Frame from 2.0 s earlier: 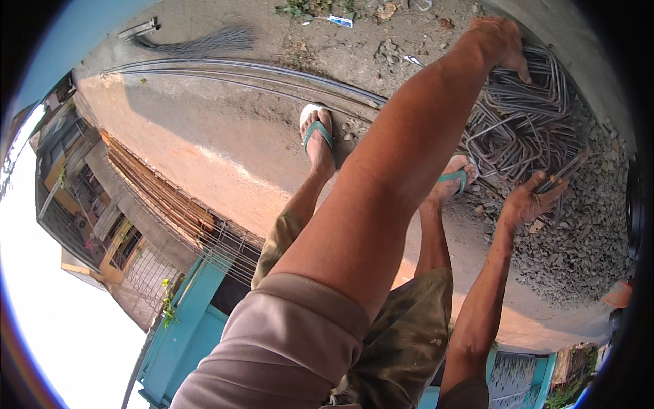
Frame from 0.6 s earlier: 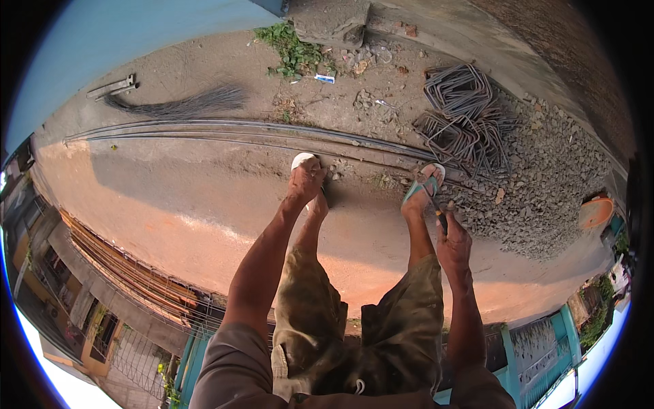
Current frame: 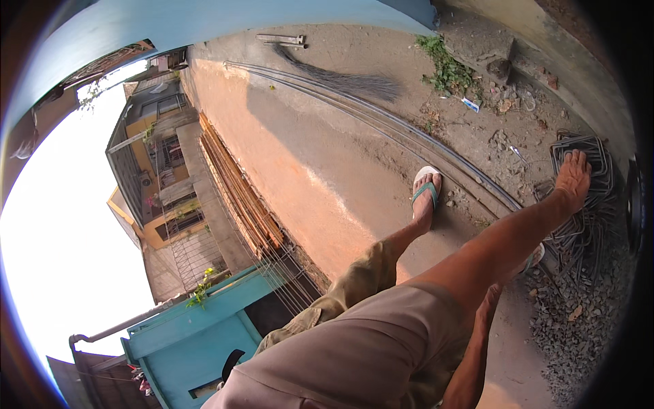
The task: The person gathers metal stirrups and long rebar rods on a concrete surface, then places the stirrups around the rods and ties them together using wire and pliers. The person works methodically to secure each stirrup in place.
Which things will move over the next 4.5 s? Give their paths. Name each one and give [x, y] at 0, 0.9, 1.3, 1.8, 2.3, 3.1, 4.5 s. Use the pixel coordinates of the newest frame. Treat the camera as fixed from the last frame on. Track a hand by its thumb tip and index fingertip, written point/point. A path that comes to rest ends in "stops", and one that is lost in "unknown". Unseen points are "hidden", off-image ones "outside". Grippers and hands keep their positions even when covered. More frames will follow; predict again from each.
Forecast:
bundle of metal stirrups: [582, 164] [569, 141] [534, 125] [440, 183] [410, 204] [405, 202] [420, 205]
long-handled pliers: [493, 266] [490, 265] [498, 260] [509, 207] [474, 159] stops
single rectangular metal stirrup: hidden hidden hidden [519, 137] [523, 140] [566, 131] [629, 216]
left hand: [582, 186]/[584, 159] [577, 170]/[579, 148] [526, 115]/[532, 107] [439, 168]/[446, 171] [414, 210]/[420, 204] [409, 213]/[413, 208] [425, 214]/[430, 208]
right hand: [486, 275]/[492, 267] [475, 278]/[480, 279] [482, 272]/[488, 271] [496, 222]/[500, 225] [526, 172]/[529, 160] [570, 141]/[566, 128] unknown

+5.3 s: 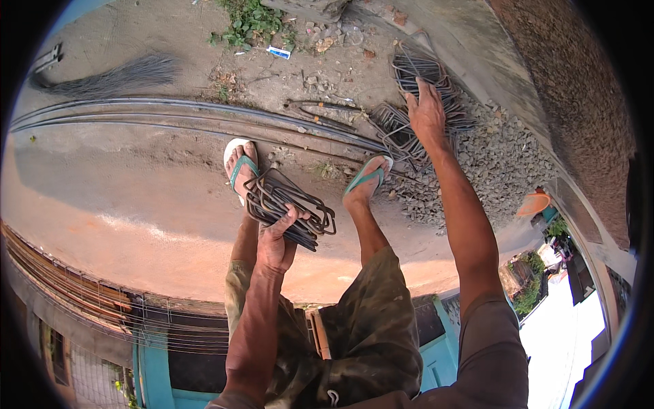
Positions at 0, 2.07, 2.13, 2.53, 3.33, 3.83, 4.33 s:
bundle of metal stirrups: [288, 210] [291, 189] [279, 190] [254, 189] [230, 376] [238, 371] [123, 354]
long-handled pliers: [320, 110] [312, 113] [300, 115] [341, 145] hidden hidden hidden
left hand: [290, 210]/[292, 206] [294, 203]/[291, 193] [297, 200]/[295, 191] [277, 223]/[269, 207] [244, 380]/[238, 372] [256, 379]/[255, 370] [125, 357]/[128, 351]
right hand: [409, 92]/[416, 84] [335, 124]/[334, 107] [337, 126]/[337, 111] [357, 157]/[369, 145] [419, 279]/[428, 273] [377, 284]/[393, 260] [107, 296]/[118, 283]

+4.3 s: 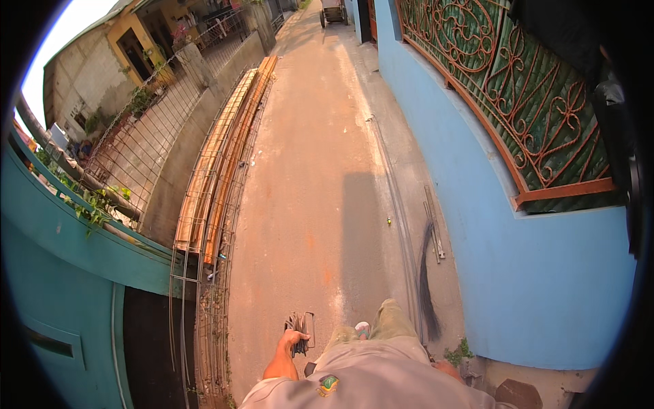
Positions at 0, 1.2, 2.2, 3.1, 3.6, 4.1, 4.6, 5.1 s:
bundle of metal stirrups: [300, 332] [300, 153] [396, 119] [410, 168] stops
long-handled pliers: hidden [397, 174] [376, 121] [392, 204] [396, 199] stops
long hooked rebar rods: [401, 230] [401, 230] [401, 230] [401, 230] [401, 230] [396, 217] [390, 166] [390, 166]
left hand: [308, 338]/[304, 338] [305, 153]/[301, 159] [395, 121]/[396, 121] [412, 169]/[411, 170] stops
right hand: [429, 368]/[430, 371] [388, 193]/[388, 210] [348, 128]/[349, 134] [377, 213]/[379, 218] [386, 189]/[397, 190] [387, 189]/[391, 191] [422, 235]/[420, 244] [436, 246]/[431, 255]

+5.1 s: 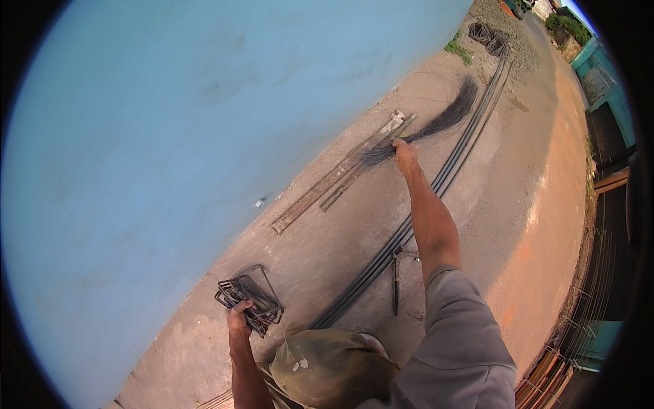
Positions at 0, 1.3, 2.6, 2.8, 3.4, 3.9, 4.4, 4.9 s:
bundle of metal stirrups: [250, 301] [259, 303] [270, 288] [263, 302] [269, 306] [257, 317] [238, 323] [237, 350]
left hand: [252, 300]/[253, 299] [260, 304]/[261, 297] [275, 310]/[270, 307] [270, 313]/[269, 309] [272, 313]/[269, 303] [234, 344]/[231, 334] [186, 358]/[189, 356] [220, 348]/[230, 334]
right hand: [397, 135]/[409, 141] [280, 294]/[280, 290] [267, 298]/[276, 276] [264, 308]/[268, 284] [265, 312]/[268, 290] [263, 311]/[263, 301] [254, 314]/[244, 301] [240, 337]/[229, 340]

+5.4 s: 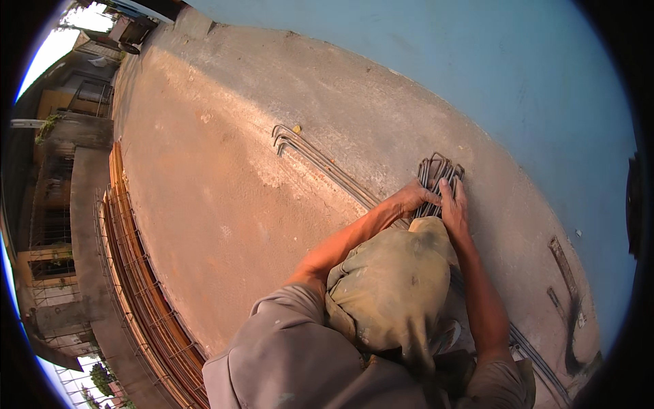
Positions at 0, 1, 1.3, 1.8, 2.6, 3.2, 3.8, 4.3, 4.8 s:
bundle of metal stirrups: [438, 184] [365, 173] [263, 141] [248, 153] [249, 152] [256, 147] [277, 150] [277, 152] [284, 151]
long hooked rebar rods: [358, 191] [358, 191] [364, 204] [352, 196] [343, 194] [340, 194] [346, 192] [339, 190] [343, 187]
left hand: [440, 200]/[445, 188] [365, 171]/[367, 168] [266, 145]/[264, 140] [245, 152]/[246, 153] [246, 151]/[247, 152] [249, 147]/[251, 140] [276, 153]/[276, 146] [256, 135]/[258, 136] [263, 143]/[249, 131]
right hand: [444, 179]/[449, 176] [378, 180]/[389, 165] [392, 236]/[398, 214] [396, 230]/[400, 213] [393, 231]/[392, 216] [391, 237]/[391, 220] [384, 229]/[390, 222] [381, 229]/[389, 223] [385, 225]/[392, 220]

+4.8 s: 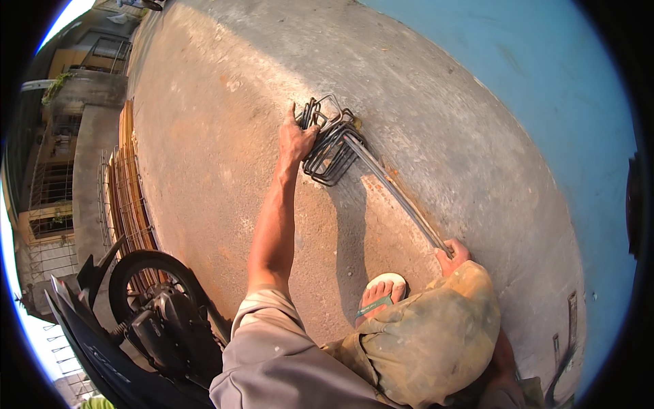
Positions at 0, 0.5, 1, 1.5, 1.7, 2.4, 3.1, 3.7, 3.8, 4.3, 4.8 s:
bundle of metal stirrups: [330, 141] [319, 144] [327, 150] [334, 148] [339, 145] [348, 153] [354, 159] [359, 163] [364, 166] [369, 174] [380, 173]
long hooked rebar rods: [411, 211] [407, 214] [405, 210] [408, 216] [408, 218] [412, 221] [410, 225] [411, 223] [411, 224] [417, 226] [425, 234]
left hand: [305, 127]/[289, 109] [303, 129]/[304, 122] [312, 138]/[307, 143] [316, 138]/[318, 136] [318, 138]/[320, 135] [293, 134]/[299, 135] [298, 117]/[299, 110] [330, 164]/[334, 146] [343, 175]/[341, 153] [330, 168]/[324, 163] [347, 169]/[340, 168]
right hand: [435, 250]/[441, 245] [433, 256]/[439, 252] [434, 251]/[441, 251] [435, 257]/[440, 258] [434, 257]/[438, 259] [435, 253]/[438, 253] [431, 256]/[435, 257] [432, 255]/[436, 254] [431, 255]/[436, 254] [432, 251]/[439, 247] [433, 250]/[442, 238]

